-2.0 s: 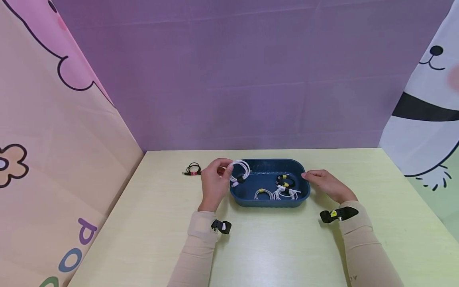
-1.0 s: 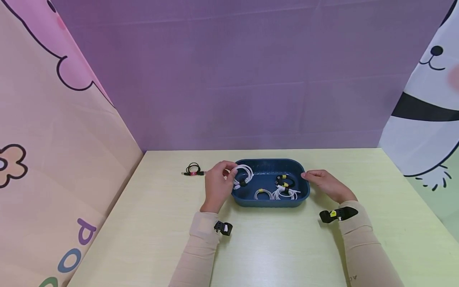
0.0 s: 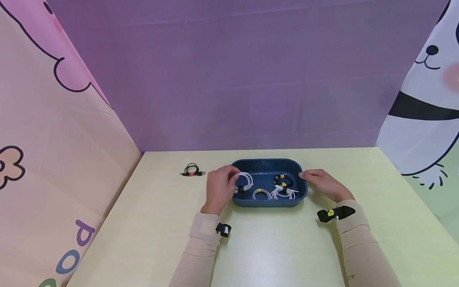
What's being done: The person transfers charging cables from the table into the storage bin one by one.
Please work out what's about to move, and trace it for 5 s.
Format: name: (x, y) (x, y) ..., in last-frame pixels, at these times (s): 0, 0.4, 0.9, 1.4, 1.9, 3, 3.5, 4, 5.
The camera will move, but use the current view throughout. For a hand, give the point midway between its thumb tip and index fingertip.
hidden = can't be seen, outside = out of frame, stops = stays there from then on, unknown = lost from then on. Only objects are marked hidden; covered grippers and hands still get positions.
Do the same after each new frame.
left hand: (233, 172) (234, 175) (237, 179) (235, 178) (235, 179) (237, 179) (237, 180) (238, 174) (191, 173)

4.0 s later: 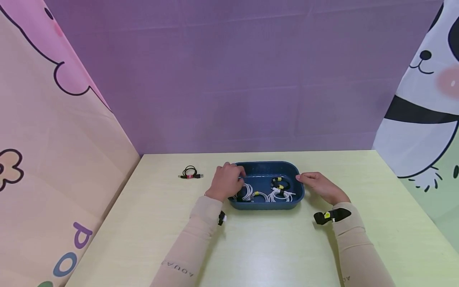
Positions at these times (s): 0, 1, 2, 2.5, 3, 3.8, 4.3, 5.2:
coiled black cable with red tie: (190, 173) (190, 173) (194, 173) (194, 173) (196, 173) (197, 172) (197, 172) (198, 167)
left hand: (236, 176) (189, 175) (187, 176) (189, 177) (193, 177) (194, 176) (195, 177) (196, 171)

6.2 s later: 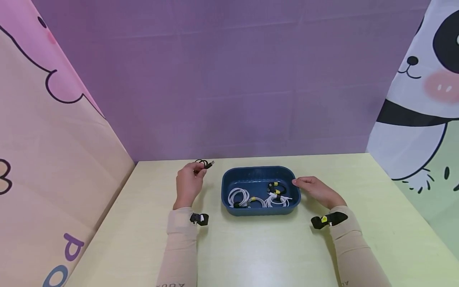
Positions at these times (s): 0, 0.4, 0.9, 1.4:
coiled black cable with red tie: (202, 163) (206, 161) (213, 161) (216, 161)
left hand: (200, 168) (203, 165) (209, 165) (212, 165)

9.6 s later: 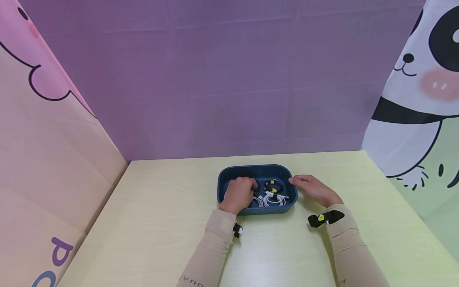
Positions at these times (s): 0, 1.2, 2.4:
left hand: (248, 186) (215, 171) (214, 175)

